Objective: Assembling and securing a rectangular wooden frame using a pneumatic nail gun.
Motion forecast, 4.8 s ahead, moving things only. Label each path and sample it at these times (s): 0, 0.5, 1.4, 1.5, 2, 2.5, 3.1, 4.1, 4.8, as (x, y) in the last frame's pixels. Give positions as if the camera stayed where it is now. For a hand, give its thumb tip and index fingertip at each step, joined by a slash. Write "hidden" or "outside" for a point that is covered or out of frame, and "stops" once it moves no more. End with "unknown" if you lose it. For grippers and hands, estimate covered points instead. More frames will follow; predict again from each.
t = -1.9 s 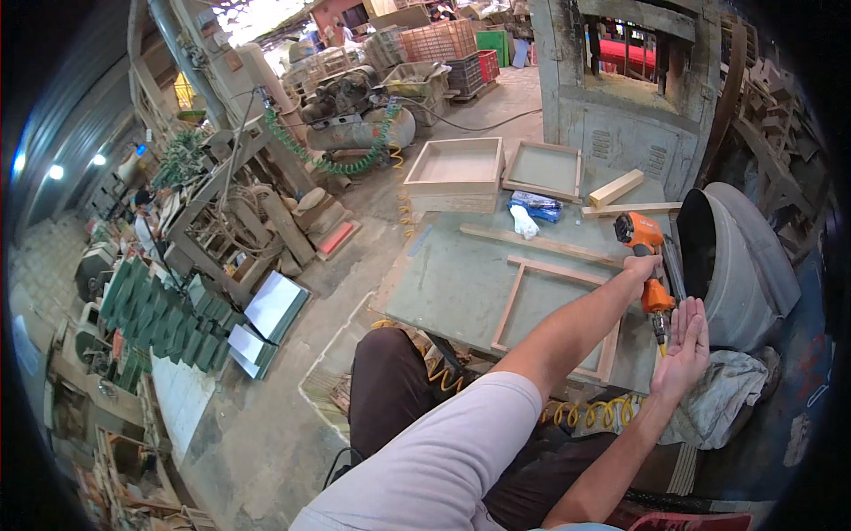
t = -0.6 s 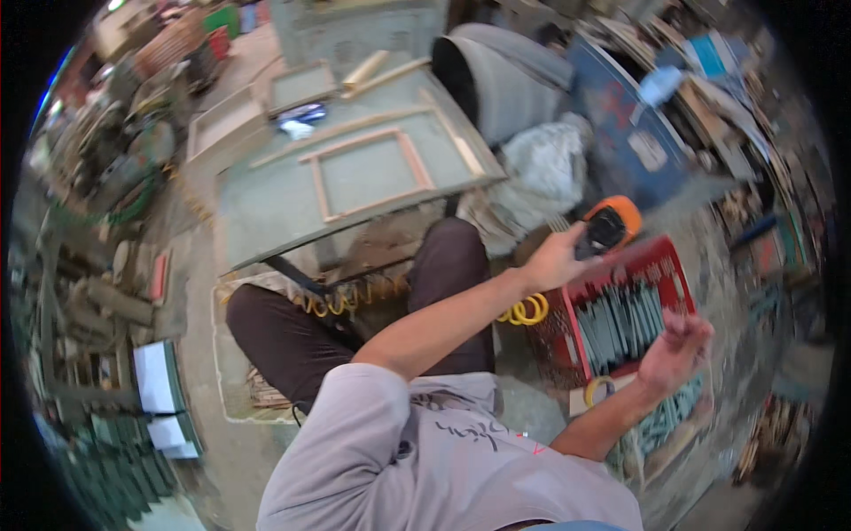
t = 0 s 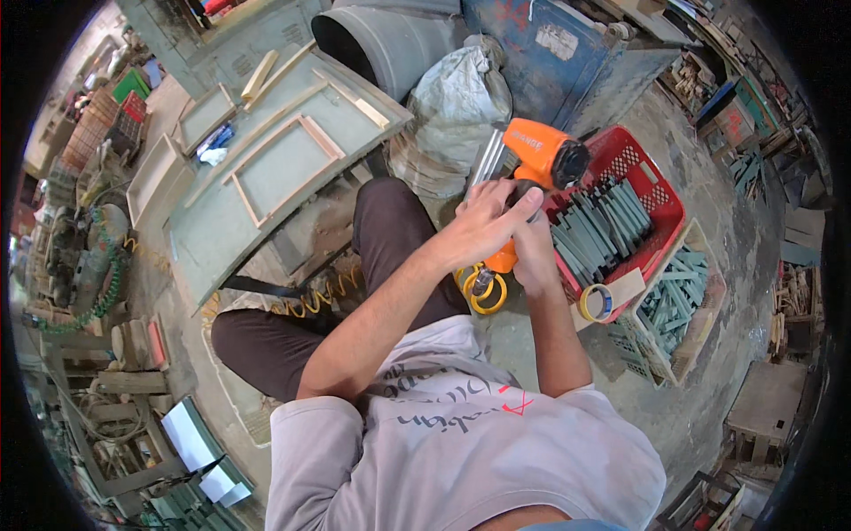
orange pneumatic nail gun: (523, 183) (579, 199) (558, 216) (558, 215) (547, 219) (506, 228) (468, 229) (441, 241) (430, 241)
left hand: (524, 189)/(511, 192) (501, 256)/(505, 190) (473, 274)/(432, 257) (473, 277)/(432, 261) (464, 285)/(417, 277) (427, 268)/(420, 256) (437, 209)/(442, 185) (415, 207)/(416, 199) (268, 118)/(267, 115)
right hand: (496, 206)/(496, 190) (587, 220)/(578, 201) (566, 251)/(563, 242) (565, 252)/(562, 243) (555, 254)/(553, 244) (522, 251)/(513, 243) (494, 245)/(487, 238) (465, 237)/(456, 233) (453, 245)/(445, 244)

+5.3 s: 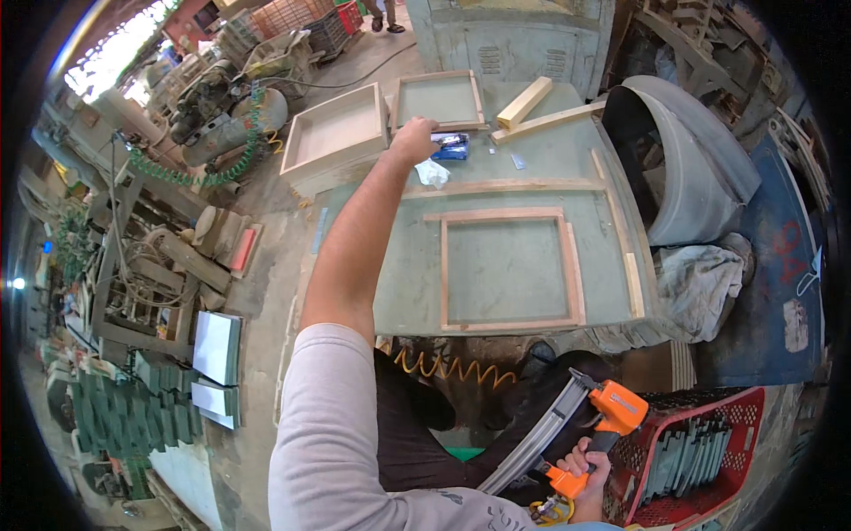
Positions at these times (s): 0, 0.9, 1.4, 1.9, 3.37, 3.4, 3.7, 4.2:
left hand: (436, 146)/(435, 128) (429, 141)/(436, 141) (426, 153)/(428, 148) (425, 150)/(429, 145) (427, 143)/(427, 140) (427, 141)/(426, 138) (424, 134)/(423, 132) (428, 141)/(431, 142)

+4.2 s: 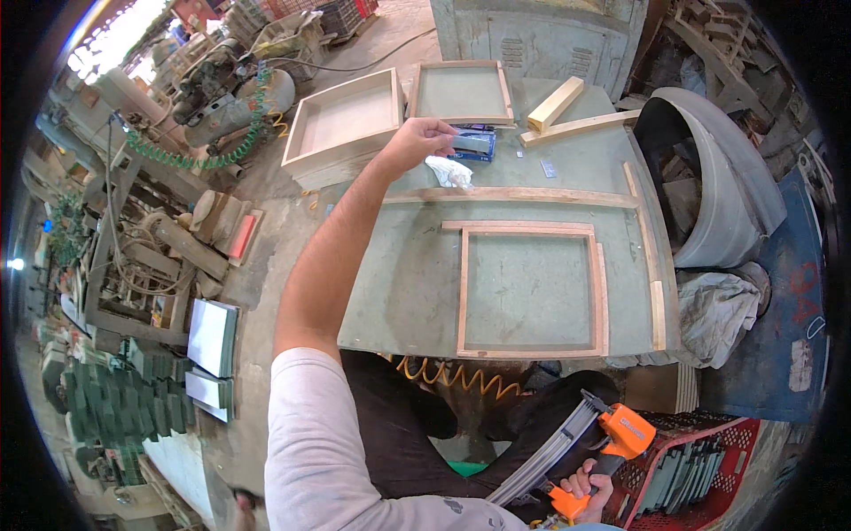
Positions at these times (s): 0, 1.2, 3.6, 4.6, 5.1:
long silver nail strip: (471, 142) (523, 168) stops
long silver nail strip: hidden hidden hidden (570, 226) (589, 441)
left hand: (453, 137)/(455, 137) (442, 144)/(456, 136) (444, 131)/(451, 127) (557, 232)/(556, 206) (561, 448)/(571, 448)

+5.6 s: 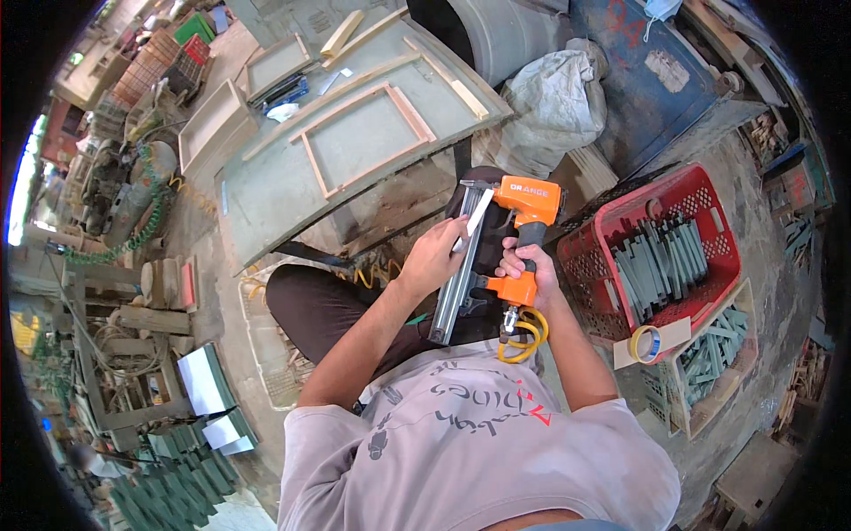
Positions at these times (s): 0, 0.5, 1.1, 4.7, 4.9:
long silver nail strip: (476, 215) (456, 243) hidden (334, 81) (334, 81)
left hand: (461, 243)/(458, 234) (459, 257)/(457, 246) (289, 151)/(288, 143) (288, 102)/(284, 104) (283, 100)/(282, 100)
right hand: (520, 250)/(508, 244) (528, 250)/(517, 244) (535, 255)/(524, 250) unknown

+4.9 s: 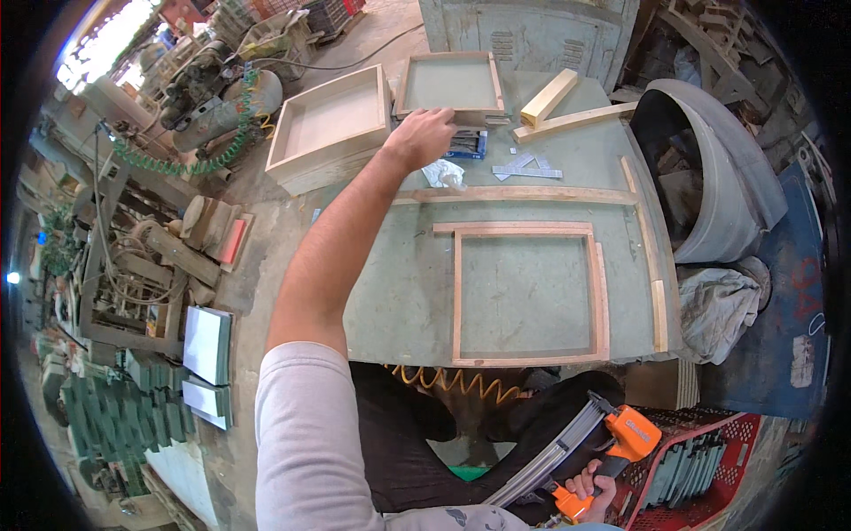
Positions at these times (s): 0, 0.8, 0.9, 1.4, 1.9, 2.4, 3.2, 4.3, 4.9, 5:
orange pneumatic nail gun: (593, 453) (583, 453) (586, 451) (588, 450) (588, 449) (589, 450) (595, 464) (592, 446) (596, 448) (594, 474)
blue cardboard nail box: (463, 142) (452, 155) stops
long silver nail strip: hidden (546, 406) (573, 435) (577, 436) (581, 413) hidden hidden hidden hidden hidden
left hand: (445, 142)/(442, 139) (550, 399)/(547, 401) (570, 432)/(565, 426) (573, 438)/(568, 427) (575, 418)/(569, 409) (588, 404)/(582, 392) (495, 510)/(492, 478) (575, 416)/(583, 398) outside/(468, 522) outside/(486, 518)
right hand: (600, 477)/(592, 469) (597, 468)/(592, 461) (599, 464)/(593, 457) (602, 459)/(595, 449) (601, 456)/(594, 445) (602, 457)/(595, 447) (614, 458)/(611, 446) stops

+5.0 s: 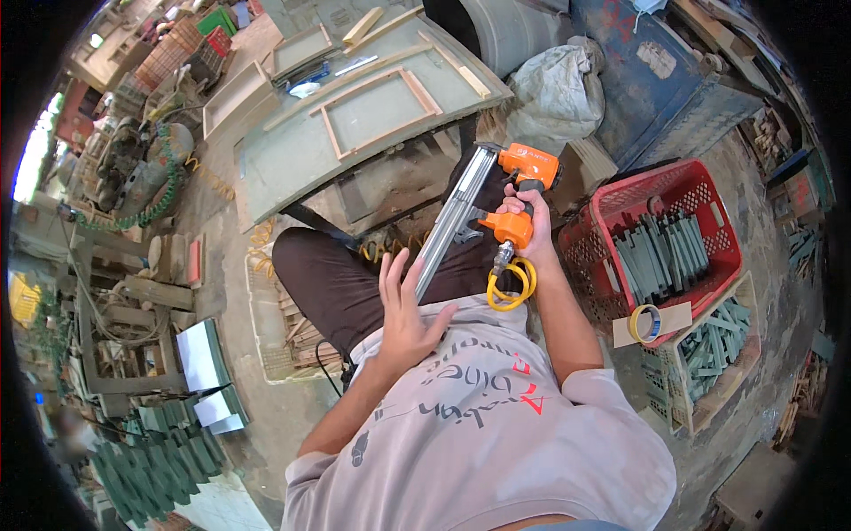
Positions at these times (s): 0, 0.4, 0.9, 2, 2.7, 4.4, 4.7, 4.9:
orange pneumatic nail gun: (500, 198) (506, 196) (516, 197) (501, 215) (491, 222) (474, 197) (476, 212) (470, 187)
left hand: (447, 306)/(415, 257) (483, 249)/(467, 202) (491, 231)/(486, 196) (436, 130)/(429, 122) (431, 131)/(424, 128) (427, 141)/(432, 127) stops
right hand: (522, 194)/(511, 189) (523, 198)/(514, 194) (531, 196)/(524, 195) (522, 249)/(501, 197) (508, 273)/(494, 204) (488, 217)/(470, 188) (500, 245)/(484, 213) (491, 205)/(476, 173)

